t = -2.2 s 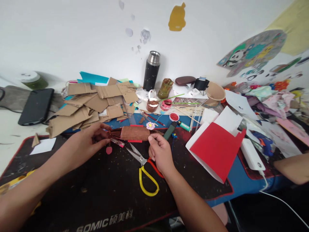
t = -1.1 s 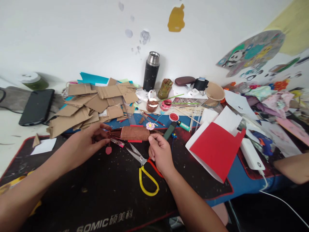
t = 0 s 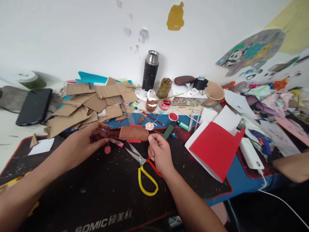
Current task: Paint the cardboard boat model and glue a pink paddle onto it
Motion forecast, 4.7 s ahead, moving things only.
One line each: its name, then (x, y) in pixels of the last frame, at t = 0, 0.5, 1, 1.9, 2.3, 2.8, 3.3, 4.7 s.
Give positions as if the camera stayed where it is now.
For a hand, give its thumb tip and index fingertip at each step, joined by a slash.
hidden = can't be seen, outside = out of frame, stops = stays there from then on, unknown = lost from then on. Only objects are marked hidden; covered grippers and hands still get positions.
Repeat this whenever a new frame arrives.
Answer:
left hand: (110, 138)/(108, 131) (110, 138)/(109, 130) (110, 138)/(108, 130) (110, 137)/(109, 130) (109, 138)/(109, 130) (109, 137)/(108, 130) (109, 137)/(109, 130) (103, 130)/(104, 131)

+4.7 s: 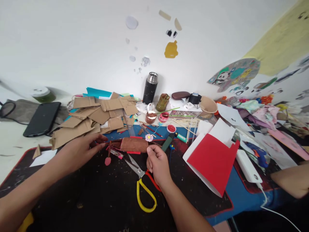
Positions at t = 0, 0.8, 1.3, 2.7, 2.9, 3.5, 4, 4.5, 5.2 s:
small pink paddle: (108, 158) (108, 158) (109, 160) (106, 163) stops
left hand: (106, 142)/(106, 143) (104, 144)/(107, 145) (104, 147)/(104, 147) (104, 141)/(103, 139) (118, 144)/(116, 143) (122, 147)/(122, 140) (121, 146)/(122, 139) (121, 148)/(123, 141) (119, 147)/(122, 141)
right hand: (148, 146)/(147, 152) (147, 145)/(146, 151) (146, 143)/(145, 148) (160, 151)/(155, 154) stops

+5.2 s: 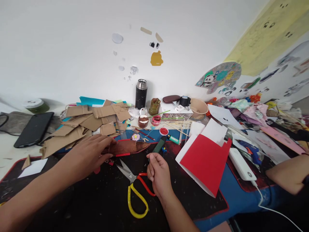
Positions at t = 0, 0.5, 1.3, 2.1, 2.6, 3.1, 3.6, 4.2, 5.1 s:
brown and red cardboard boat model: (124, 148) (124, 147) (121, 144) (120, 145) (117, 146) (118, 146) (116, 135) (96, 113) (87, 106)
small pink paddle: (97, 170) (96, 169) hidden hidden (89, 163) (88, 163) (81, 149) (56, 120) (57, 112)
left hand: (109, 152)/(113, 146) (110, 151)/(113, 146) (107, 146)/(110, 141) (105, 147)/(108, 145) (97, 140)/(101, 132) (63, 145)/(70, 135) (29, 144)/(38, 142) (97, 181)/(104, 182) (115, 180)/(115, 187)
right hand: (151, 153)/(147, 158) (152, 153)/(147, 158) (147, 154)/(143, 159) (131, 146)/(132, 149) (126, 145)/(130, 150) (127, 144)/(132, 146) (126, 133)/(131, 134) (106, 110)/(113, 115) (96, 100)/(101, 104)

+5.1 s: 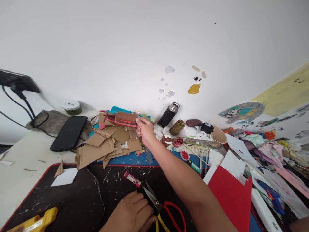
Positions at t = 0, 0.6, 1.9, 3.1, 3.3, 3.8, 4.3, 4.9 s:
brown and red cardboard boat model: (126, 120) (125, 120) (122, 122) (118, 125) stops
small pink paddle: (102, 124) (104, 126) (100, 131) (93, 132) stops
left hand: (154, 211)/(151, 218) (154, 211)/(150, 218) (154, 210)/(151, 219) (155, 212)/(151, 220) (155, 211)/(151, 219) (154, 211)/(152, 219) (155, 216)/(152, 222) (152, 214)/(143, 227)
right hand: (134, 116)/(135, 119) (133, 116)/(136, 120) (130, 118)/(132, 122) (127, 122)/(129, 126) (127, 122)/(130, 126) (137, 120)/(135, 126) (155, 152)/(153, 165) (157, 196)/(154, 201)

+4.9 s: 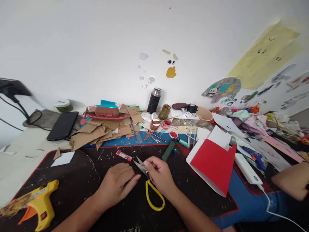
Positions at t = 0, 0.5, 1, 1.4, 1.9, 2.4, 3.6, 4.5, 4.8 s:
small pink blade case: (124, 156) (124, 156) (128, 157) (142, 143) hidden hidden hidden hidden hidden
scissors with yellow and red handles: (146, 172) (148, 172) (155, 168) stops
left hand: (138, 173)/(132, 184) (143, 180)/(137, 191) (122, 158)/(126, 157) (140, 145)/(137, 145) (167, 135)/(165, 133) (163, 132)/(161, 131) (184, 141)/(184, 143) (187, 138)/(187, 140) (173, 137)/(170, 136)
right hand: (143, 160)/(143, 167) (145, 177)/(145, 171) (155, 169)/(153, 167) (155, 169)/(152, 169) (155, 170)/(152, 169) (155, 171)/(152, 170) (154, 175)/(152, 172) stops

